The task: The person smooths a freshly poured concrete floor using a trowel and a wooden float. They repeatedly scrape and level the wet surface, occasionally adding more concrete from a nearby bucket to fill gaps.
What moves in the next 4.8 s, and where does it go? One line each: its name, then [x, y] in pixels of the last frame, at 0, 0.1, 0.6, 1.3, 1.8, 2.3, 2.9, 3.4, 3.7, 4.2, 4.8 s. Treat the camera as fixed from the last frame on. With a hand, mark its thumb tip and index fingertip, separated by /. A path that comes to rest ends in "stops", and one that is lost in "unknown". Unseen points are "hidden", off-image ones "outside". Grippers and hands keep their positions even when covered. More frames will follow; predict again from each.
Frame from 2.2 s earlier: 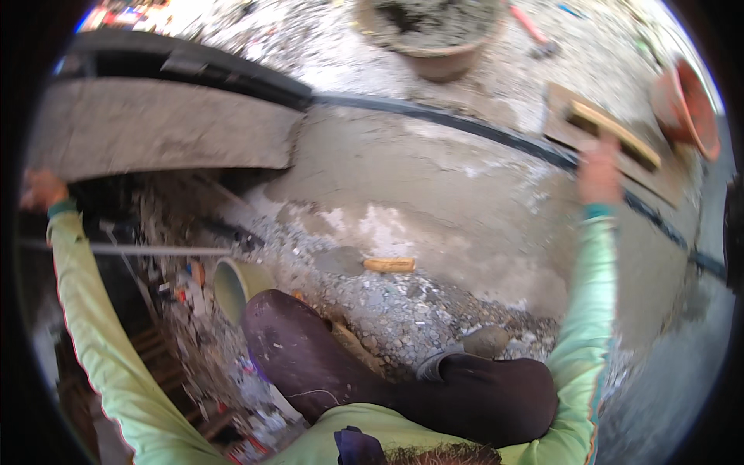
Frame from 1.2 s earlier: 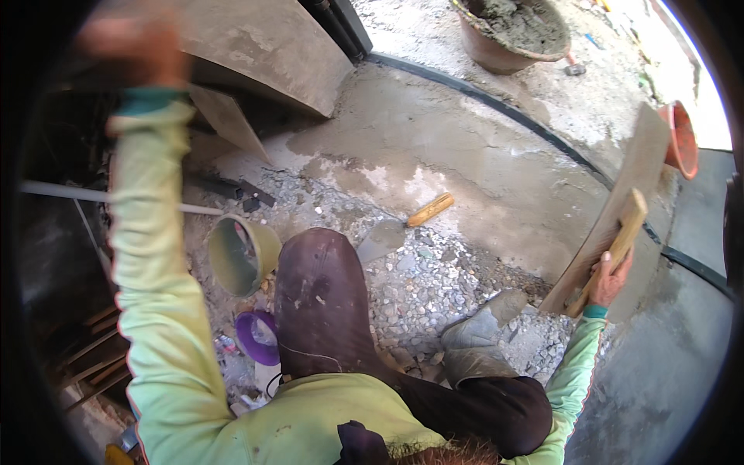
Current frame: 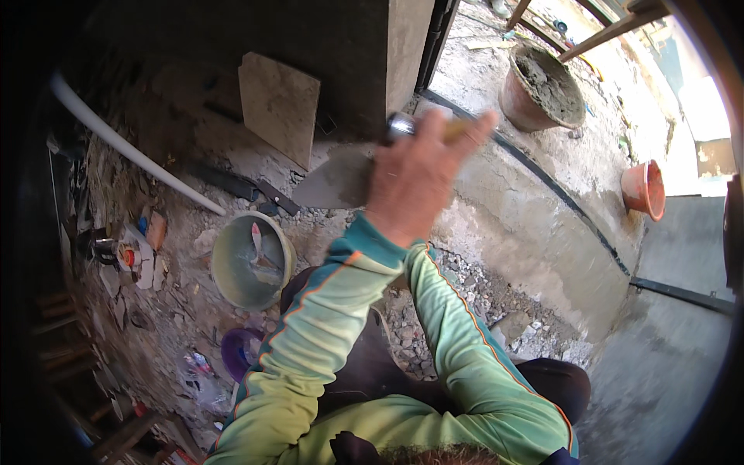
long wooden float: [419, 196] [407, 194] [394, 182] [424, 203] [445, 215] [423, 219] [419, 194] [412, 210] [425, 199] [420, 208] [467, 248]
metal trowel with wooden handle: [384, 145] [328, 138] [338, 102] [381, 101] [384, 104] [384, 101] [379, 90] [358, 94] [358, 91] [387, 89] [420, 92]
left hand: [435, 158]/[490, 119] [372, 134]/[427, 75] [350, 123]/[380, 41] [383, 120]/[414, 55] [386, 122]/[419, 59] [390, 111]/[418, 48] [383, 107]/[404, 33] [370, 108]/[378, 33] [370, 102]/[377, 28] [393, 100]/[407, 30] [419, 103]/[441, 38]
right hand: [401, 199]/[421, 186] [391, 214]/[410, 199] [382, 192]/[403, 184] [420, 209]/[440, 200] [443, 221]/[461, 215] [423, 234]/[441, 220] [416, 210]/[433, 196] [410, 230]/[425, 213] [423, 215]/[440, 200] [417, 230]/[435, 211] [463, 260]/[481, 253]

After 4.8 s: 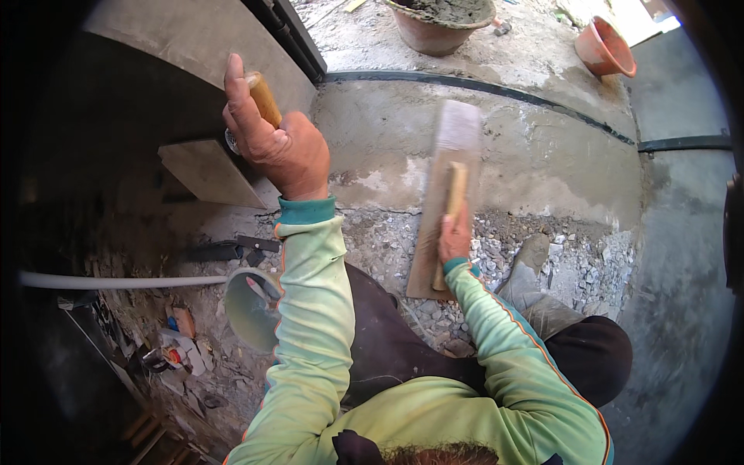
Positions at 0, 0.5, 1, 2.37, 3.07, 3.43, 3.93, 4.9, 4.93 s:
long wooden float: [449, 200] [439, 188] [437, 183] [551, 161] [445, 186] [458, 172] [437, 173] hidden hidden
metal trowel with wooden handle: [256, 116] [245, 122] [260, 119] [346, 102] [245, 191] [244, 171] [253, 148] hidden hidden
left hand: [278, 116]/[238, 60] [268, 124]/[229, 71] [280, 124]/[248, 67] [366, 90]/[356, 38] [252, 180]/[206, 119] [246, 173]/[229, 109] [276, 130]/[229, 123] [227, 171]/[212, 173] [226, 175]/[214, 174]
right hand: [449, 214]/[466, 198] [439, 197]/[458, 184] [439, 190]/[452, 177] [553, 164]/[558, 169] [462, 196]/[460, 174] [476, 187]/[478, 172] [444, 185]/[450, 171] [364, 198]/[364, 174] [360, 199]/[361, 175]

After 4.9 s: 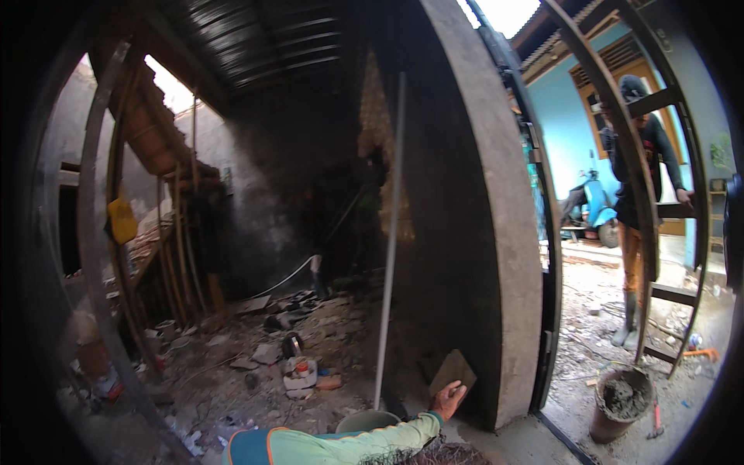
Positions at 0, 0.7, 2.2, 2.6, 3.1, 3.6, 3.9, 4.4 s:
left hand: [465, 389]/[461, 385] [442, 383]/[442, 380] [448, 372]/[457, 371] [455, 375]/[465, 371] [450, 374]/[462, 366] [442, 374]/[457, 365] [438, 374]/[453, 365] [444, 375]/[460, 368]
right hand: [479, 455]/[492, 452] outside outside outside outside outside outside outside

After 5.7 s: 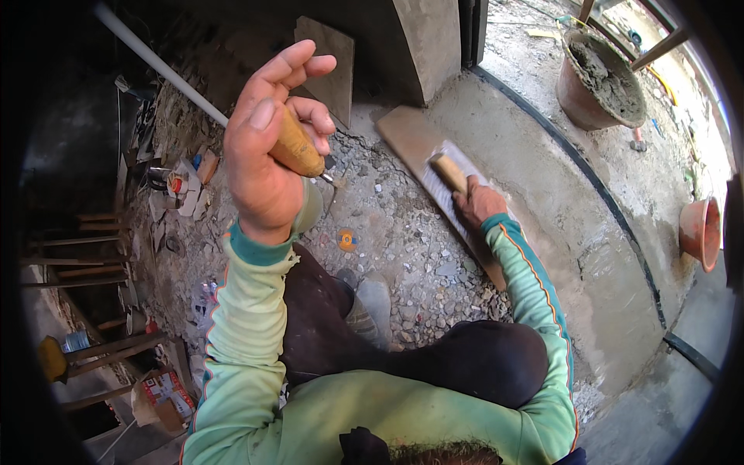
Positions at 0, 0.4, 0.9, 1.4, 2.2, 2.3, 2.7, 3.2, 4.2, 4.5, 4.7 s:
long wooden float: [450, 186] [448, 178] [451, 206] [460, 192] [473, 210] [500, 220] [484, 221] [530, 226] [560, 290] [542, 259] [558, 267]
metal trowel with wooden handle: [319, 172] [319, 173] [320, 174] [339, 175] [354, 152] [349, 156] [334, 153] [313, 164] [384, 153] [431, 158] [428, 159]
left hand: [259, 103]/[305, 47] [250, 107]/[298, 48] [260, 105]/[306, 50] [292, 96]/[332, 51] [337, 68]/[360, 48] [329, 71]/[354, 52] [301, 71]/[329, 49] [276, 85]/[307, 62] [392, 67]/[413, 58] [460, 84]/[468, 75] [459, 89]/[465, 81]
right hand: [455, 200]/[470, 190] [450, 182]/[462, 177] [461, 217]/[475, 205] [467, 209]/[481, 202] [478, 228]/[492, 221] [502, 236]/[516, 230] [486, 235]/[501, 231] [524, 232]/[537, 232] [556, 306]/[572, 299] [533, 272]/[548, 259] [557, 282]/[570, 273]

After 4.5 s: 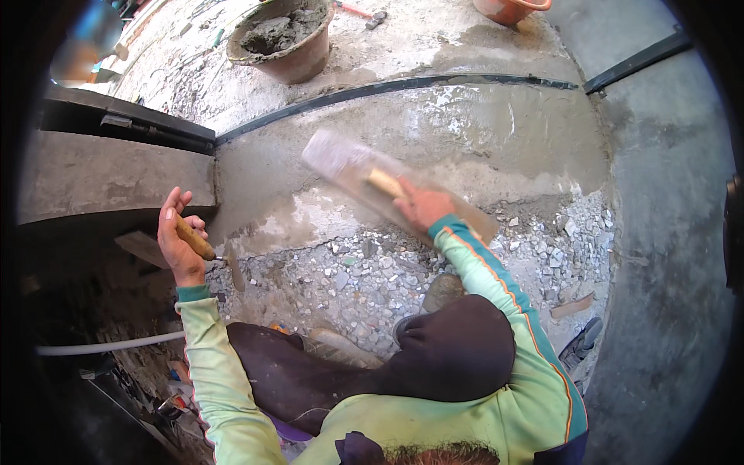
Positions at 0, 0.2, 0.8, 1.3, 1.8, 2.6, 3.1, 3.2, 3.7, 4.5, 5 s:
long wooden float: [395, 189] [416, 177] [429, 178] [481, 184] [347, 203] [384, 200] [381, 164] [390, 168] [427, 165] [419, 159] [357, 205]
metal trowel with wooden handle: [213, 257] [214, 257] [215, 258] [199, 275] [208, 265] [198, 276] [208, 268] [208, 267] [204, 268] [192, 289] [198, 281]
left hand: [170, 210]/[178, 188] [175, 210]/[184, 191] [174, 213]/[183, 191] [157, 234]/[166, 207] [170, 221]/[178, 197] [156, 237]/[165, 207] [172, 220]/[181, 197] [172, 220]/[181, 196] [170, 223]/[180, 199] [154, 247]/[164, 217] [160, 236]/[171, 210]
right hand: [399, 206]/[402, 183] [428, 187]/[434, 166] [443, 195]/[453, 179] [488, 190]/[499, 180] [357, 211]/[360, 192] [399, 209]/[409, 191] [383, 177]/[395, 161] [402, 178]/[414, 163] [434, 180]/[444, 159] [438, 173]/[438, 150] [366, 209]/[371, 188]

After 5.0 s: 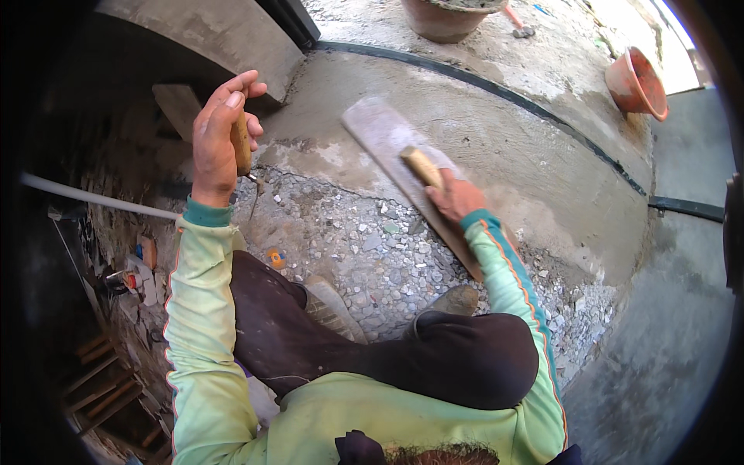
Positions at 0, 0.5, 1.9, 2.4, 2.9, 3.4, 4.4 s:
long wooden float: [424, 180] [489, 227] [390, 167] [404, 205] [405, 178] [375, 167] [447, 196]
metal trowel with wooden handle: [244, 171] [223, 179] [236, 182] [220, 189] [200, 201] [192, 198] [230, 190]
left hand: [232, 95]/[257, 75] [201, 109]/[227, 81] [219, 107]/[241, 86] [201, 117]/[220, 94] [181, 135]/[199, 109] [170, 136]/[186, 113] [214, 114]/[236, 93]
right hand: [433, 189]/[445, 173] [496, 250]/[508, 230] [392, 178]/[405, 159] [411, 217]/[420, 191] [410, 187]/[423, 173] [379, 172]/[393, 160] [453, 215]/[469, 198]

